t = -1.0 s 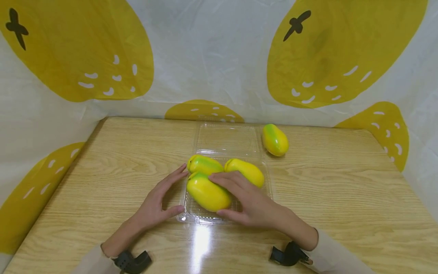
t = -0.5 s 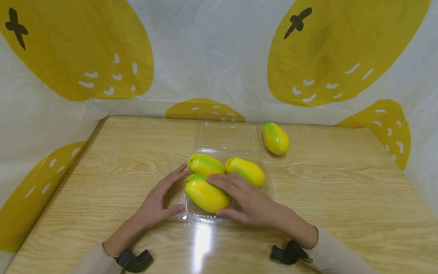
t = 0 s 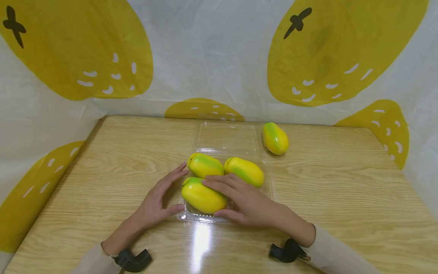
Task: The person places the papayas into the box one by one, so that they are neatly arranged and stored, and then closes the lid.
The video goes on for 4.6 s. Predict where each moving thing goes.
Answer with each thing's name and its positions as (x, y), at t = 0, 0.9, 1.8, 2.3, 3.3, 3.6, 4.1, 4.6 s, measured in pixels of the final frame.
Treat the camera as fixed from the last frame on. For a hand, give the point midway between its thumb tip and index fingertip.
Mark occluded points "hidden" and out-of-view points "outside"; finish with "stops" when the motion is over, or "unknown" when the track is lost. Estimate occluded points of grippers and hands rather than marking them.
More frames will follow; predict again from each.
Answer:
right hand: (213, 200) (214, 198) (213, 199) (213, 199) (239, 166) (252, 154) (273, 138) (283, 130)

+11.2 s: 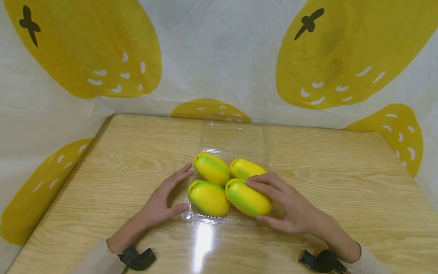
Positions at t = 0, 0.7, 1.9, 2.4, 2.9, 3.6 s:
left hand: (195, 191) (195, 190) (195, 190) (195, 190) (195, 190) (184, 165)
right hand: (257, 202) (256, 203) (254, 204) (253, 202) (255, 203) (272, 164)

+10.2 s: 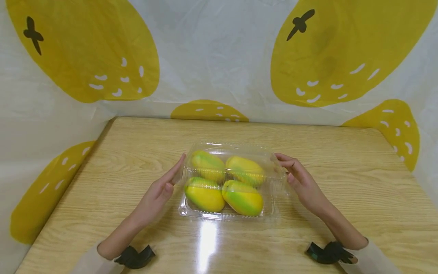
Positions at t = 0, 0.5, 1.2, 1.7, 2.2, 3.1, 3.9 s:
left hand: (181, 169) (182, 174) (186, 187) stops
right hand: (286, 169) (284, 173) (282, 181) (283, 188) (282, 192) stops

